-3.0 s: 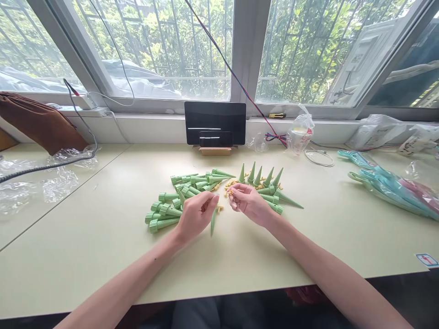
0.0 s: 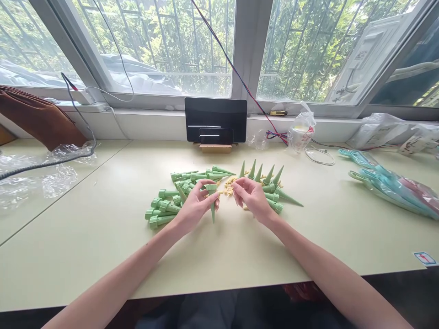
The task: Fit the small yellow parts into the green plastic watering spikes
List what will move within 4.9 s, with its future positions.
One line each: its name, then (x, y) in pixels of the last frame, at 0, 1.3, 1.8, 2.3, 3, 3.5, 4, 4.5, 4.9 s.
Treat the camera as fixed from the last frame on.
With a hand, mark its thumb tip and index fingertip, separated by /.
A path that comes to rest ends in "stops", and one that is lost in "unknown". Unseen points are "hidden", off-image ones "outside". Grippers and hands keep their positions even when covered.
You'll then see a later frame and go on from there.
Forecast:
small yellow plastic part: (233, 186) (224, 194) (223, 195) stops
right hand: (232, 184)/(234, 190) (227, 194)/(228, 193) (226, 195)/(227, 195) (224, 198)/(226, 196) (223, 199)/(226, 200) (222, 199)/(224, 200) (223, 199)/(225, 201) (224, 197)/(226, 203) (223, 200)/(222, 200)

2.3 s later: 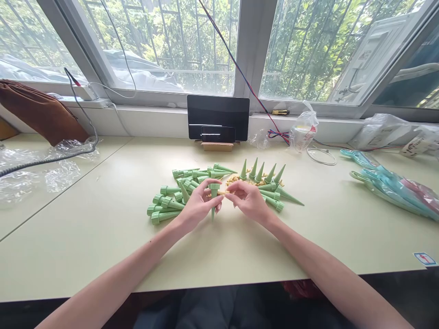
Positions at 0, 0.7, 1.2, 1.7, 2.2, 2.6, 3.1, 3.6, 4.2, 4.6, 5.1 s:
right hand: (225, 195)/(227, 194) (225, 197)/(227, 197) (224, 196)/(225, 197) (224, 196)/(227, 198) (225, 195)/(227, 201) (224, 198)/(224, 198) (226, 195)/(228, 204) (224, 197)/(235, 207) (224, 196)/(232, 206) (225, 194)/(232, 204) (223, 200)/(239, 206)

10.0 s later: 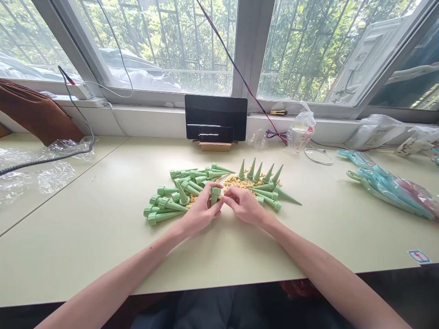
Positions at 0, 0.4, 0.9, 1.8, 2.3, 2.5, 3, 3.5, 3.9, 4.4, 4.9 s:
left hand: (229, 199)/(224, 190) (226, 200)/(224, 191) (228, 200)/(225, 191) (229, 200)/(224, 191) (229, 200)/(225, 190) (228, 200)/(226, 191) (228, 200)/(226, 191) (228, 201)/(226, 191) (228, 201)/(226, 191) (227, 198)/(226, 188) (219, 186)/(221, 184)
right hand: (224, 198)/(228, 203) (221, 201)/(226, 202) (224, 199)/(228, 204) (223, 198)/(228, 204) (224, 197)/(230, 206) (224, 197)/(232, 206) (224, 196)/(231, 207) (223, 196)/(233, 207) (222, 196)/(233, 207) (224, 193)/(227, 201) (226, 195)/(226, 186)

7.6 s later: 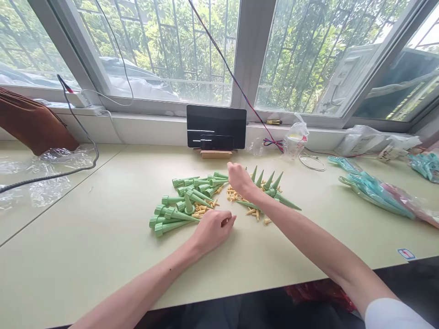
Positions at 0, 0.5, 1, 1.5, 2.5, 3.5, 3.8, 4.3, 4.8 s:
green plastic watering spike: (217, 183) (217, 183) (217, 183) (217, 183) (217, 183) (216, 183) (219, 180) (231, 194) (227, 200)
left hand: (234, 217)/(223, 229) (235, 217)/(223, 228) (234, 217)/(222, 227) (235, 217)/(222, 227) (235, 217)/(222, 228) (234, 217)/(223, 230) (234, 217)/(222, 228) (235, 211)/(222, 224) (233, 200)/(228, 213)
right hand: (235, 173)/(229, 175) (232, 169)/(231, 176) (234, 167)/(233, 175) (239, 170)/(236, 172) (232, 170)/(231, 173) (225, 186)/(221, 188) (227, 184)/(221, 184) (238, 191)/(228, 189) (235, 196)/(224, 193)

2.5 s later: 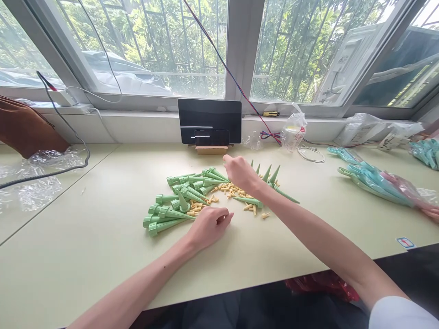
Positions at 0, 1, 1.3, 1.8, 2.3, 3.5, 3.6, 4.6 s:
green plastic watering spike: (211, 182) (212, 180) (214, 177) (226, 190) (221, 197) (222, 187) stops
left hand: (231, 214)/(218, 225) (230, 214)/(219, 227) (230, 213)/(218, 225) (231, 208)/(218, 221) (228, 197)/(224, 209) (224, 194)/(222, 205) stops
right hand: (227, 166)/(226, 168) (221, 183)/(217, 185) (222, 181)/(217, 181) (233, 187)/(224, 185) (230, 192)/(219, 190) (244, 209)/(240, 209) (245, 209)/(241, 209) (247, 206)/(246, 207)

